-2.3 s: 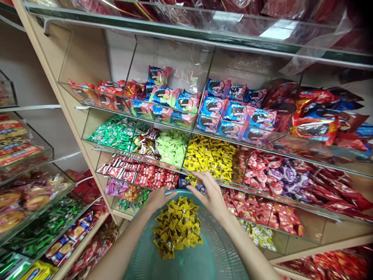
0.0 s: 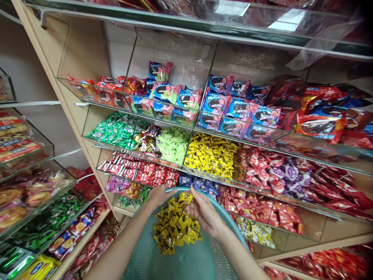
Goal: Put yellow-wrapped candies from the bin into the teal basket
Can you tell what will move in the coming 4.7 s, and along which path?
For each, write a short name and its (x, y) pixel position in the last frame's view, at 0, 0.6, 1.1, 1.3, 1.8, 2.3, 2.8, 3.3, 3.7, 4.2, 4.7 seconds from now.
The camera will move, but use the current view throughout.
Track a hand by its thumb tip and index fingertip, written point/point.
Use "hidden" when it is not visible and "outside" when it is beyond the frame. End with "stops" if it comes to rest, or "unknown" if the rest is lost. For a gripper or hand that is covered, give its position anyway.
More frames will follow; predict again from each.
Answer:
yellow-wrapped candy: (188, 198) (180, 202) (176, 213) (177, 211) (182, 207) (183, 200) (185, 196) (181, 198) (180, 198) (179, 198) (181, 195)
right hand: (192, 188)/(186, 193) (178, 210)/(178, 199) (175, 222)/(173, 209) (177, 218)/(175, 208) (181, 203)/(183, 210) (182, 201)/(177, 206) (188, 192)/(191, 198) (183, 193)/(186, 198) (183, 193)/(184, 198) (182, 196)/(183, 199) (181, 200)/(183, 194)

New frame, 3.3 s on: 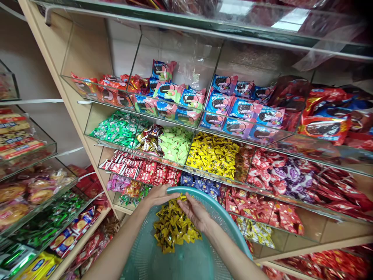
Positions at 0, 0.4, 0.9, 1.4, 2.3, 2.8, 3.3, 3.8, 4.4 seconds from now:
right hand: (185, 192)/(188, 198) (185, 192)/(186, 198) (183, 195)/(184, 198) (183, 199)/(185, 193) (181, 199)/(181, 199) (180, 201)/(178, 200) (179, 202)/(177, 201) (182, 197)/(179, 200) (185, 195)/(185, 199)

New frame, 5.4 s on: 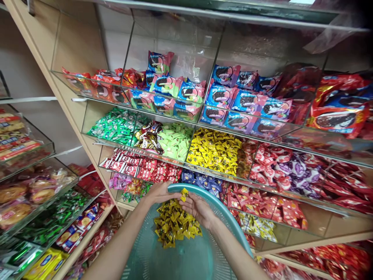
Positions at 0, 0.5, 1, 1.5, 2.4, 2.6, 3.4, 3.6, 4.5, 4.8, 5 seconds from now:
left hand: (181, 195)/(173, 191) (178, 188)/(173, 189) stops
right hand: (187, 192)/(187, 196) (193, 188)/(188, 194) (191, 191)/(188, 201) (183, 204)/(183, 189) (190, 195)/(186, 190) (195, 189)/(189, 193) (189, 194)/(184, 192) (190, 193)/(184, 192) (185, 198)/(186, 197) (184, 200)/(183, 195) (185, 202)/(183, 196)

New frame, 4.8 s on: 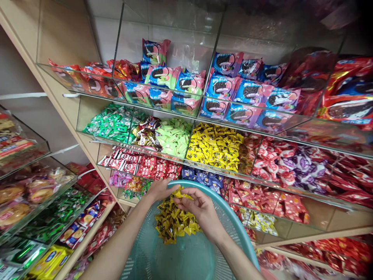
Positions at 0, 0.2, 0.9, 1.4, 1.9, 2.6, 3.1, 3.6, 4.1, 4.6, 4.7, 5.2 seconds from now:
yellow-wrapped candy: (180, 194) (180, 194) (180, 194) (179, 195) (178, 196) (180, 196) (184, 192) (184, 193) (196, 183) (200, 182) stops
right hand: (184, 199)/(182, 193) (184, 200)/(183, 194) (185, 200)/(182, 193) (184, 200)/(181, 194) (182, 201)/(180, 194) (180, 204)/(178, 194) (188, 196)/(185, 189) (186, 195)/(183, 189) (199, 193)/(197, 180) (204, 193)/(202, 179) stops

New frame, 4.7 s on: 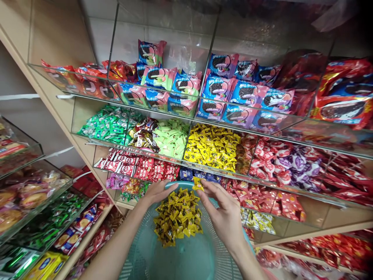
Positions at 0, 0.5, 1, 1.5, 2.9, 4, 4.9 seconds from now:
yellow-wrapped candy: (198, 184) (199, 184) (198, 184) (197, 185) (179, 196) hidden hidden
left hand: (176, 186)/(172, 185) (177, 186)/(172, 187) (176, 186)/(171, 187) (177, 187)/(172, 185) (175, 194)/(175, 196) (175, 192)/(175, 195) (176, 191)/(172, 196)
right hand: (201, 194)/(200, 181) (203, 196)/(201, 182) (203, 196)/(200, 182) (201, 197)/(199, 184) (179, 199)/(175, 190) (227, 154)/(222, 151) (224, 162)/(221, 160)

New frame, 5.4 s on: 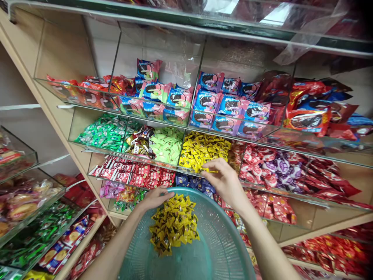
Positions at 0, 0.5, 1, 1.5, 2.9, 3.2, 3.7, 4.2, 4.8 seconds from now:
teal plastic basket: (186, 239) (186, 239) (185, 240) hidden (184, 242) (184, 241) (184, 242) (183, 236) (185, 229)
yellow-wrapped candy: (204, 169) (176, 194) (176, 199) (178, 198) (176, 200) (189, 198) (185, 198) hidden hidden
right hand: (205, 171)/(203, 168) (180, 199)/(181, 195) (177, 205)/(177, 199) (183, 202)/(180, 196) (184, 210)/(175, 203) (189, 201)/(186, 195) (187, 200)/(185, 195) (189, 193)/(184, 190) (209, 158)/(206, 153)

